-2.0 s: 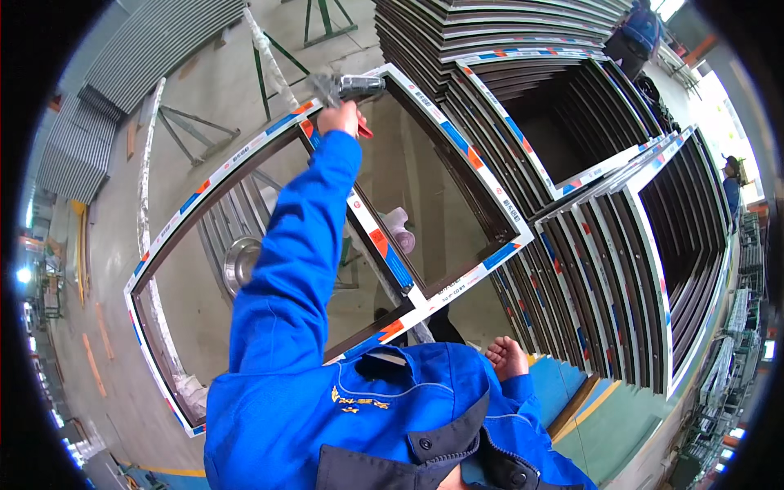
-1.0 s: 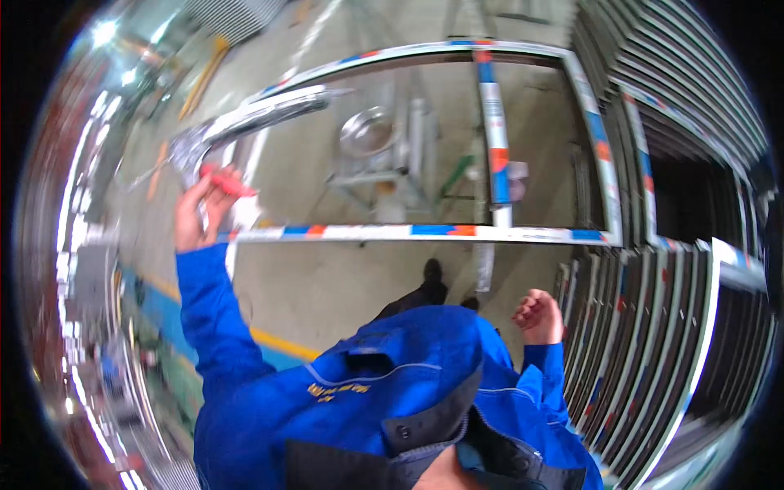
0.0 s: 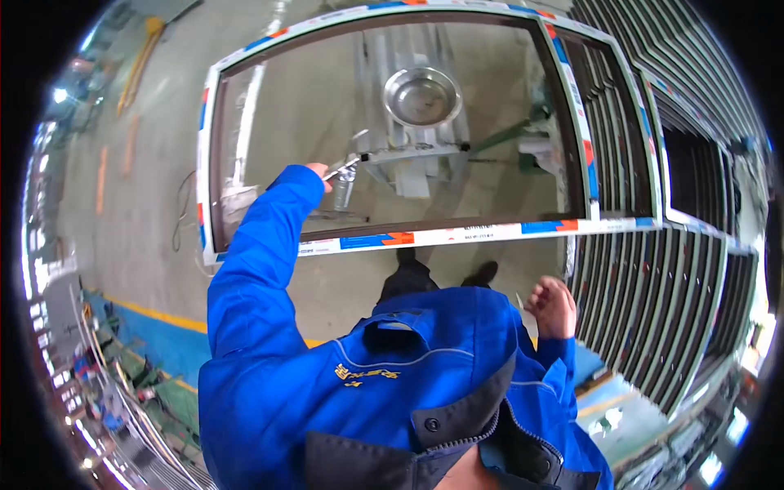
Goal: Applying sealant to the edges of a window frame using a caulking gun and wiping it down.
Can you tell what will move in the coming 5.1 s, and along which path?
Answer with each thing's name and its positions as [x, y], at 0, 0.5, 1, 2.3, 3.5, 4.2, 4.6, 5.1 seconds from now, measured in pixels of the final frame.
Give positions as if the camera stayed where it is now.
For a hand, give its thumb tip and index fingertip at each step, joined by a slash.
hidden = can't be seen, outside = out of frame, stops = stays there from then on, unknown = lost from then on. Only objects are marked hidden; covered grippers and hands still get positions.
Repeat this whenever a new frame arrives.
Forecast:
metal caulking gun with red trigger: [344, 179] [331, 168] [317, 167] [296, 174] [306, 177] [322, 178] [329, 170] [329, 173]
thin pale scraper stick: [519, 300] [495, 286] hidden [465, 303] [483, 298] hidden hidden hidden
left hand: [327, 191]/[324, 180] [315, 183]/[314, 171] [302, 181]/[301, 170] [284, 191]/[280, 180] [301, 189]/[295, 185] [323, 191]/[315, 188] [326, 192]/[319, 188] [317, 190]/[311, 183]
right hand: [552, 281]/[544, 280] [507, 248]/[499, 246] [486, 250]/[478, 249] [462, 252]/[456, 254] [479, 249]/[473, 252] [484, 261]/[479, 262] [488, 267]/[483, 267] [490, 266]/[486, 266]

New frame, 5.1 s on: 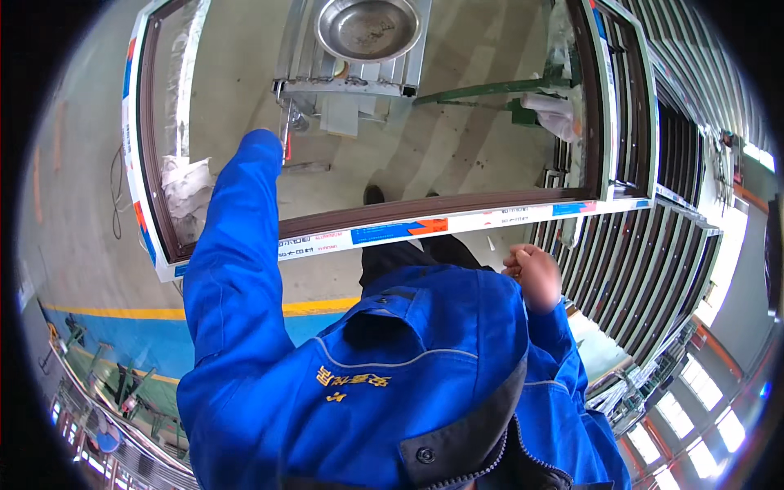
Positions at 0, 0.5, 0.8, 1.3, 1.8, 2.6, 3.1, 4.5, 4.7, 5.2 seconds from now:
round stainless steel bowl: [368, 26] [368, 26] [368, 26] [370, 14] outside outside stops
left hand: [277, 145]/[268, 136] [190, 177]/[190, 168] [234, 340]/[232, 330] [319, 354]/[316, 347] [308, 347]/[306, 340] [206, 276]/[198, 270] [244, 227]/[242, 228] [286, 230]/[277, 231] [316, 231]/[301, 232] [318, 226]/[300, 230]
right hand: [522, 251]/[513, 247] [491, 136]/[476, 132] [409, 56]/[404, 68] [396, 39]/[391, 42] [405, 22]/[401, 25] [424, 40]/[428, 43] outside/[375, 1] [233, 139]/[237, 129] [204, 243]/[207, 233] [199, 254]/[210, 243]

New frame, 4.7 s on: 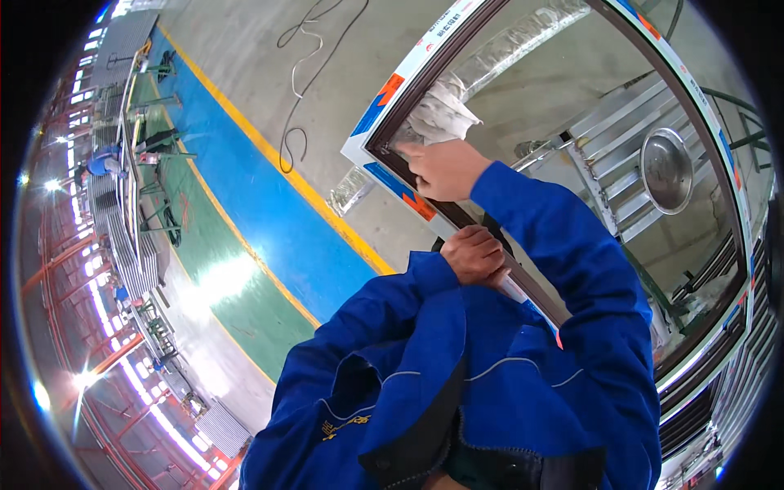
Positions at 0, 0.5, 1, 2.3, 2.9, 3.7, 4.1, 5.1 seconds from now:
right hand: [424, 178]/[431, 173] [399, 171]/[411, 172] [400, 163]/[411, 163] [398, 160]/[410, 161] [398, 164]/[411, 166] [381, 147]/[381, 165] [374, 141]/[371, 156] [385, 107]/[378, 140]

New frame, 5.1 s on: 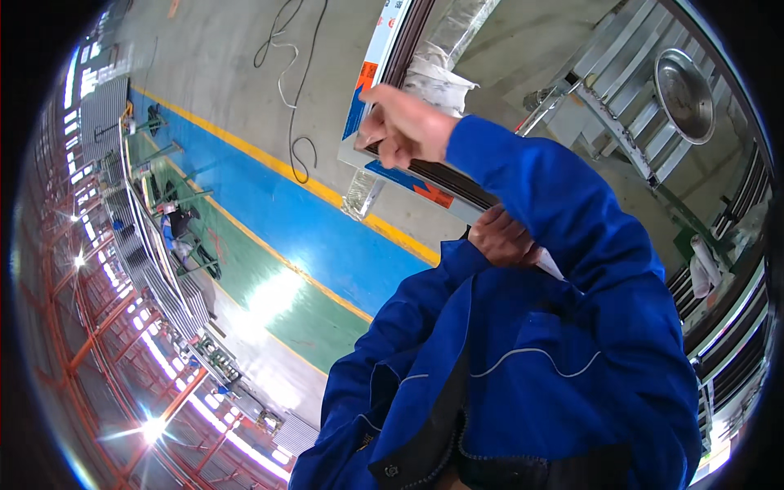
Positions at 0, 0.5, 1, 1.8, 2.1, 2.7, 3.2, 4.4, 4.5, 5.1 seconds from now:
left hand: [533, 244]/[536, 223] [534, 245]/[530, 228] [534, 248]/[532, 231] [538, 241]/[526, 232] [539, 243]/[526, 233] [529, 240]/[531, 209] [408, 19]/[378, 8] [401, 27]/[371, 30] stops
right hand: [363, 102]/[369, 137] [353, 118]/[365, 148] [358, 128]/[374, 154] [412, 137]/[436, 165] [426, 170]/[435, 178] [514, 128]/[529, 129] [651, 80]/[664, 93] outside outside outside

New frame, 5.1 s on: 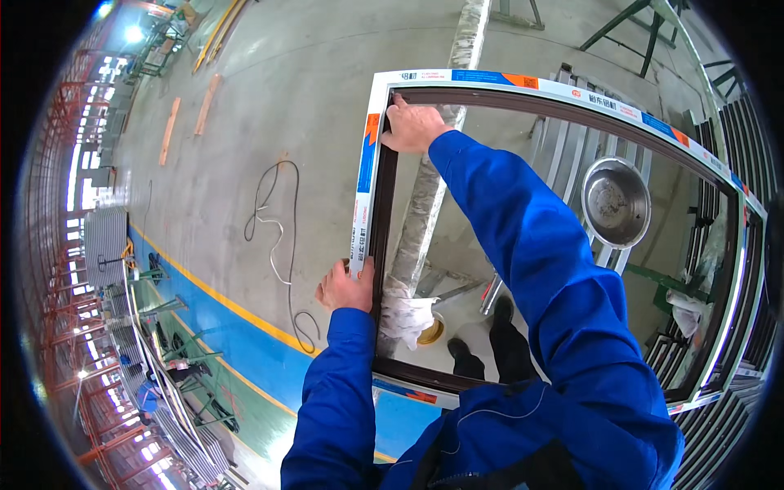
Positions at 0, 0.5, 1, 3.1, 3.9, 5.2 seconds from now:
right hand: [390, 134]/[401, 115] [399, 137]/[410, 117] [398, 138]/[409, 119] [381, 113]/[383, 109] [384, 124]/[387, 118] [583, 201]/[597, 199]

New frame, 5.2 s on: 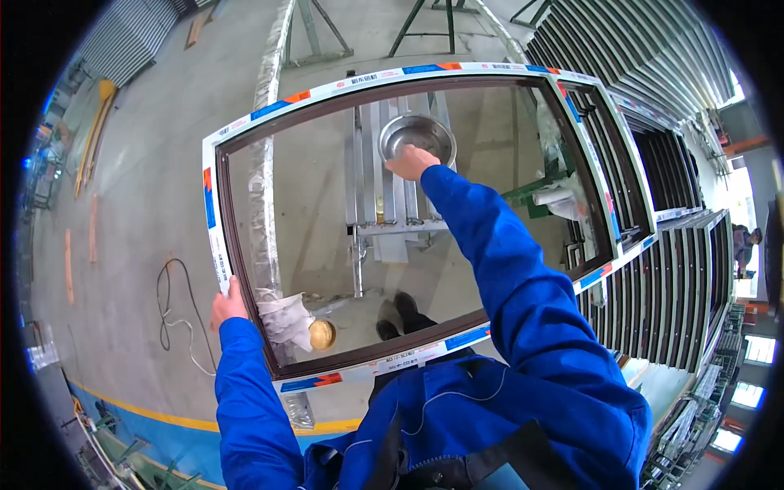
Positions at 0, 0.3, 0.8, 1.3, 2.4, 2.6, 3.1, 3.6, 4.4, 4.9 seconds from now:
left hand: [232, 277]/[229, 294] [231, 274]/[229, 293] [232, 273]/[221, 289] [219, 281]/[196, 287] [426, 322]/[413, 309] stops
right hand: [388, 161]/[404, 155] [411, 150]/[422, 164] [410, 160]/[419, 159] [611, 222]/[605, 226] [604, 246]/[606, 248] [604, 247]/[605, 247] [601, 245]/[604, 245] [598, 254]/[602, 250] [598, 241]/[599, 238] [598, 261]/[600, 253]

